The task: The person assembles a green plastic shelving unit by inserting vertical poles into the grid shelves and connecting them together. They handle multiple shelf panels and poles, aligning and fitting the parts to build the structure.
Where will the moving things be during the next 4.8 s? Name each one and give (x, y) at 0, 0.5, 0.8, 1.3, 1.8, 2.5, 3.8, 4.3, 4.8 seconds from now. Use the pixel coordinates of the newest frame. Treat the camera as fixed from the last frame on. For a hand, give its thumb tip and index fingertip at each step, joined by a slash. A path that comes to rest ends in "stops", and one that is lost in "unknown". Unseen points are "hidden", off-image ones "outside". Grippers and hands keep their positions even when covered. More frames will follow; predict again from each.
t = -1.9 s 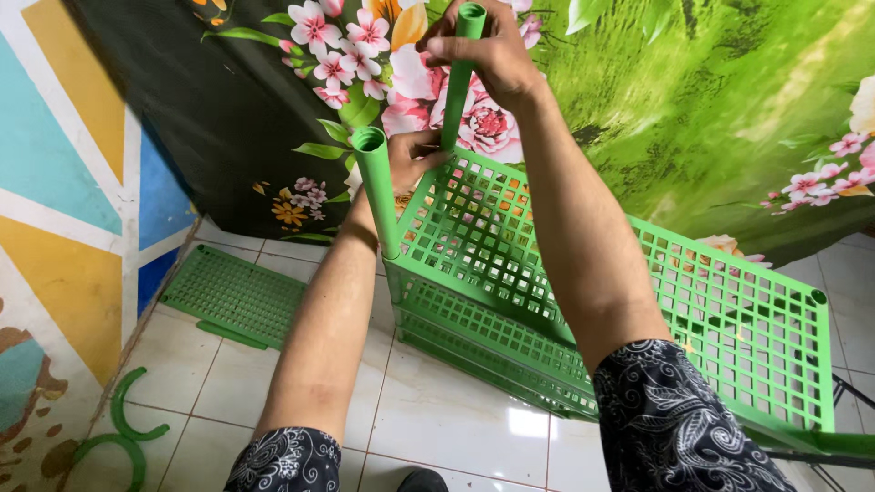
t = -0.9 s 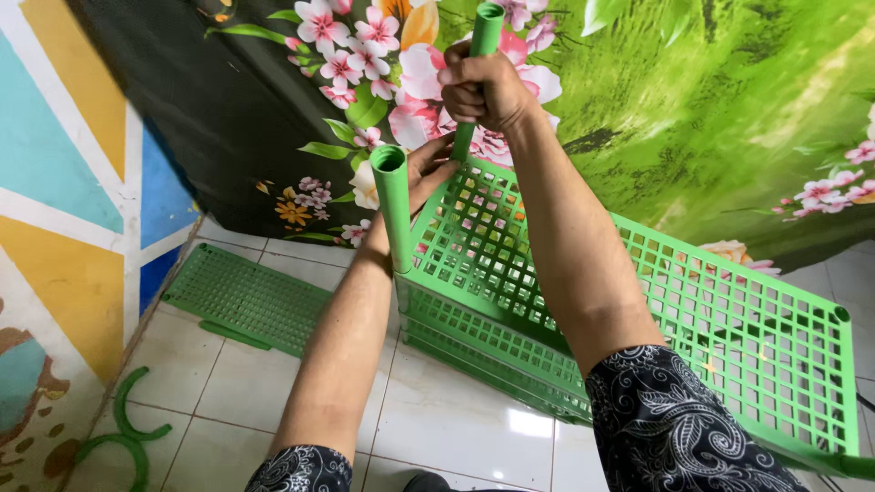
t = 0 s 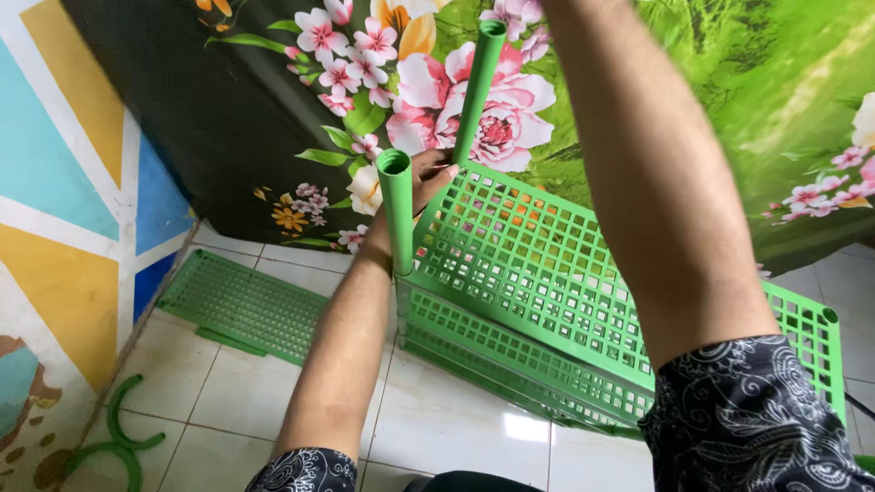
green plastic pole: (477, 93) (477, 93) (485, 93) (474, 94) (480, 106) (482, 94) (458, 113) hidden hidden
green plastic shelving unit: (608, 301) (597, 293) (603, 300) (608, 294) (610, 298) (611, 288) (528, 322) stops
left hand: (456, 168)/(464, 153) (450, 165)/(454, 144) (455, 169)/(460, 135) (447, 174)/(453, 151) (460, 183)/(465, 156) (454, 174)/(461, 153) (407, 192)/(378, 134) unknown
right hand: (403, 17)/(436, 21) outside/(478, 7) (473, 14)/(489, 53) (479, 21)/(492, 52) (470, 39)/(480, 59) (462, 48)/(478, 74) (457, 194)/(506, 123) unknown

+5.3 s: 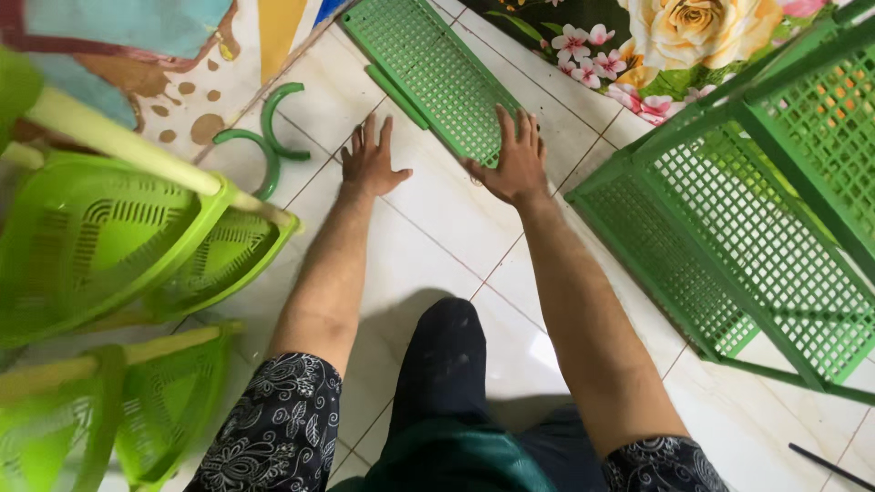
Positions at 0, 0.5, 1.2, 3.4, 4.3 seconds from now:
green plastic pole: (396, 97) (396, 97) (388, 138) outside outside
green plastic shelving unit: (772, 212) (772, 212) (772, 212) (772, 212) (809, 129)
left hand: (409, 176)/(388, 118) (426, 155)/(416, 122) (394, 169)/(382, 154) outside outside
right hand: (460, 164)/(500, 107) (488, 173)/(518, 137) (499, 190)/(523, 156) outside outside

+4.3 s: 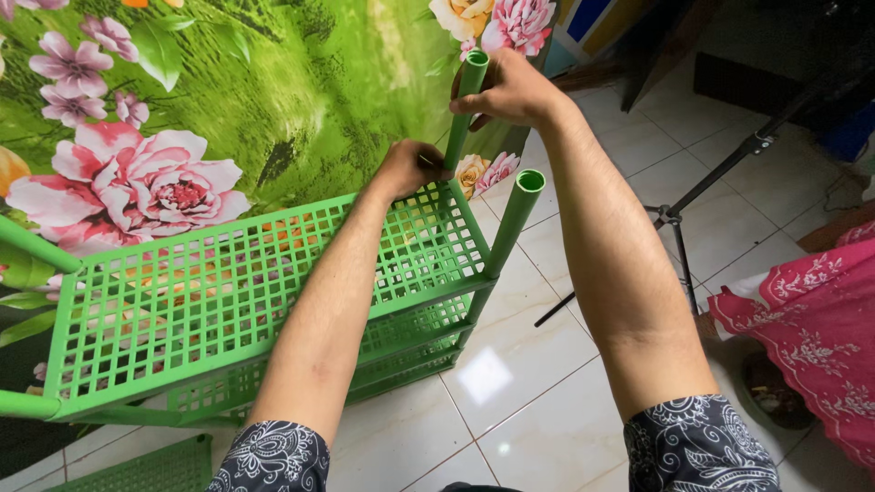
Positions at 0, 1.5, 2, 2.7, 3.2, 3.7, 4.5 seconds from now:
green plastic pole: (462, 116) (459, 115) (456, 109) (457, 111) (445, 66) (434, 71) (445, 55)
green plastic shelving unit: (273, 294) (273, 304) (274, 294) (277, 295) (284, 290) (288, 290) (289, 284)
left hand: (448, 177)/(444, 168) (452, 186)/(450, 176) (450, 184)/(448, 173) (452, 184)/(451, 170) (443, 154)/(442, 145) (454, 155)/(448, 145) (455, 143)/(447, 139)
right hand: (456, 110)/(457, 100) (437, 68)/(453, 93) (429, 78)/(455, 97) (429, 79)/(449, 98) (417, 45)/(432, 44) (416, 54)/(433, 63) (414, 24)/(439, 37)

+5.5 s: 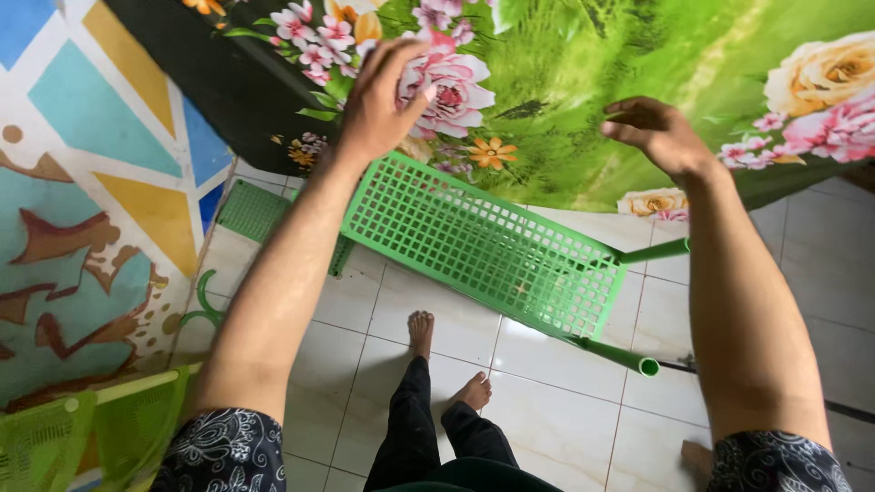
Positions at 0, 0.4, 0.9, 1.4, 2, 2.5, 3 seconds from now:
green plastic pole: hidden (356, 111) (373, 106) (355, 95) (365, 104) (374, 113) (380, 188)
green plastic shelving unit: (481, 249) (481, 249) (490, 258) (492, 254) (495, 252) stops
left hand: (427, 97)/(422, 53) (326, 130)/(325, 118) (387, 164)/(392, 151) (389, 159)/(391, 143) (386, 157)/(389, 141) (374, 167)/(374, 144) (415, 194)/(384, 117)
right hand: (603, 133)/(605, 114) (357, 93)/(358, 57) (361, 85)/(371, 114) (340, 94)/(350, 95) (369, 69)/(372, 108) (361, 94)/(382, 88) (517, 240)/(579, 177)

